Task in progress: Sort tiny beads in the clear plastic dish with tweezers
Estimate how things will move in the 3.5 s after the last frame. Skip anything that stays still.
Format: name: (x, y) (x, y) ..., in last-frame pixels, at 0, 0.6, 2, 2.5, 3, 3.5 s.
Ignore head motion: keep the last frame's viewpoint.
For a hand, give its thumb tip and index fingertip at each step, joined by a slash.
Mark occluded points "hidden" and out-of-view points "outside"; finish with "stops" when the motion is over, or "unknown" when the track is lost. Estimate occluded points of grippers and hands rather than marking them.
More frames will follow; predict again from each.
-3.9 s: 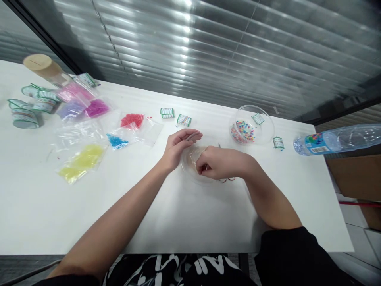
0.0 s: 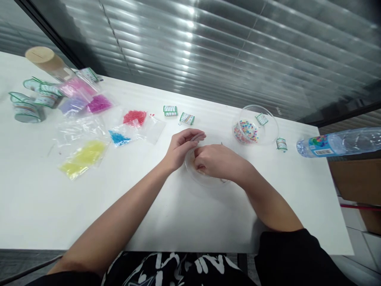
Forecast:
small translucent piece: hidden (215, 153) (228, 145) (217, 151) (206, 157) hidden
left hand: (198, 143)/(203, 134) (198, 143)/(203, 134) (200, 142)/(201, 130) (199, 150)/(200, 145) (202, 158)/(204, 154) (203, 156)/(203, 154)
right hand: (203, 164)/(205, 172) (220, 151)/(216, 156) (232, 144)/(222, 143) (215, 148)/(210, 146) (210, 159)/(209, 160) (207, 161)/(213, 157)

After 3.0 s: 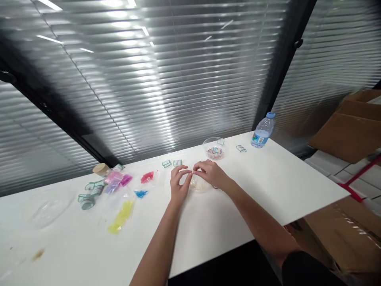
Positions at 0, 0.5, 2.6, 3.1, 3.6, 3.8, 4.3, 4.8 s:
rose-gold scissors: (215, 178) (215, 178) (215, 178) (215, 176) (232, 171) (228, 163) (211, 161) (198, 193)
left hand: (191, 174)/(191, 172) (191, 173)/(191, 173) (179, 170)/(179, 169) (181, 172)/(182, 171) (183, 172)/(183, 172) (183, 173)/(184, 174) (185, 174)/(187, 175) (187, 178)/(188, 177)
right hand: (193, 171)/(194, 172) (194, 174)/(197, 171) (172, 283)/outside (221, 179)/(220, 183) (232, 177)/(230, 179) (219, 169)/(219, 172) (200, 169)/(205, 175) (192, 199)/(201, 210)

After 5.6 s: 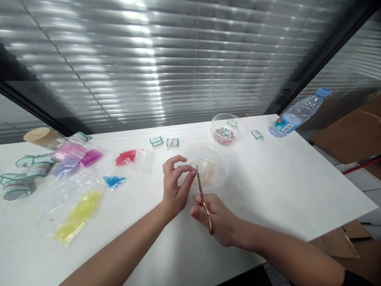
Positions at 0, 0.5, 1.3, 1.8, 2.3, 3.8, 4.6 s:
rose-gold scissors: (202, 199) (202, 199) (202, 197) (201, 199) (201, 200) (201, 199) (207, 206)
left hand: (193, 172)/(194, 172) (192, 172)/(194, 172) (191, 172)/(194, 171) (192, 172)/(193, 172) (191, 172)/(193, 173) (192, 172)/(193, 174) (183, 169)/(186, 176)
right hand: (186, 210)/(205, 215) (186, 213)/(205, 215) (190, 209)/(203, 216) (183, 212)/(202, 218) (180, 221)/(204, 216) (184, 210)/(201, 224) (187, 225)/(201, 228)

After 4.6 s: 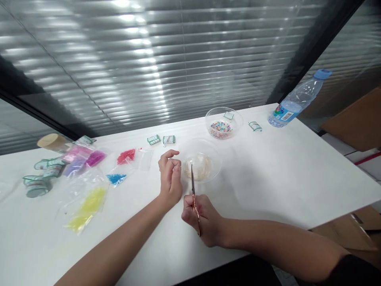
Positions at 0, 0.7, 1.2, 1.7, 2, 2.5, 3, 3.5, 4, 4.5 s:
rose-gold scissors: (194, 198) (192, 203) (204, 198) (204, 197) (205, 193) (198, 192) (198, 188) stops
left hand: (176, 165)/(180, 171) (180, 157)/(182, 156) (184, 162)/(188, 169) (189, 166)/(189, 171) (187, 162)/(192, 161) (188, 163)/(192, 160) (191, 168)/(196, 165) (192, 170)/(199, 169) (190, 169)/(198, 168) (190, 167)/(198, 167)
right hand: (176, 215)/(194, 218) (172, 223)/(192, 222) (199, 215)/(198, 222) (198, 210)/(199, 220) (197, 202)/(202, 217) (187, 219)/(202, 212) (191, 206)/(203, 207) (188, 205)/(205, 208) (184, 207)/(206, 206) (187, 196)/(205, 205)

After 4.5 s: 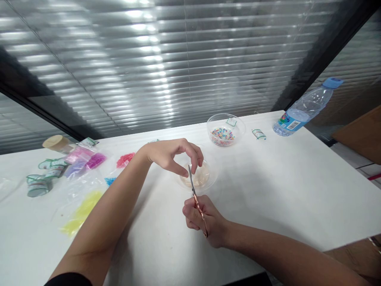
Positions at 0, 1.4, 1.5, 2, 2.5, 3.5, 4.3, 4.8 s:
rose-gold scissors: (195, 198) (187, 216) (187, 216) (187, 215) (188, 214) (192, 212) (203, 200) (203, 200)
left hand: (187, 177)/(194, 177) (197, 164)/(194, 167) (199, 166)/(193, 168) (186, 164)/(193, 168) (190, 165)/(193, 171) (191, 155)/(194, 162) (195, 158)/(199, 160) (195, 161)/(199, 159)
right hand: (181, 209)/(201, 219) (169, 252)/(197, 239) (168, 251)/(196, 240) (167, 252)/(196, 240) (166, 252)/(197, 237) (168, 249)/(196, 237) (188, 214)/(203, 222) (188, 213)/(203, 222)

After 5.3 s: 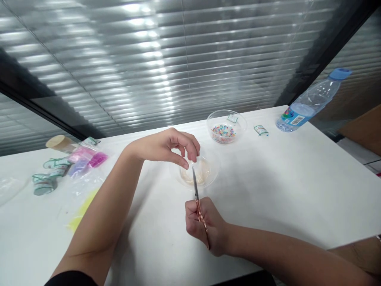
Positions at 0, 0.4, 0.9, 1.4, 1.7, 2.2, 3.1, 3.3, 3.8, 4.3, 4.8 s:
rose-gold scissors: (198, 202) (196, 204) (196, 202) (196, 202) (197, 201) (195, 199) (189, 215) (185, 222) (185, 221) (188, 212) (188, 212)
left hand: (191, 168)/(194, 165) (190, 177)/(196, 173) (191, 185)/(198, 179) (193, 185)/(197, 181) (192, 184)/(198, 180) (192, 179)/(197, 176) (189, 165)/(194, 167) (185, 172)/(191, 174) (189, 174)/(190, 178) (190, 172)/(191, 176) (189, 166)/(196, 169)
right hand: (177, 234)/(199, 225) (173, 237)/(196, 226) (173, 235)/(198, 224) (174, 231)/(198, 223) (177, 220)/(201, 223) (179, 211)/(200, 222) (169, 260)/(196, 242) (166, 280)/(195, 247) (163, 275)/(195, 245) (166, 253)/(196, 239) (167, 253)/(197, 238)

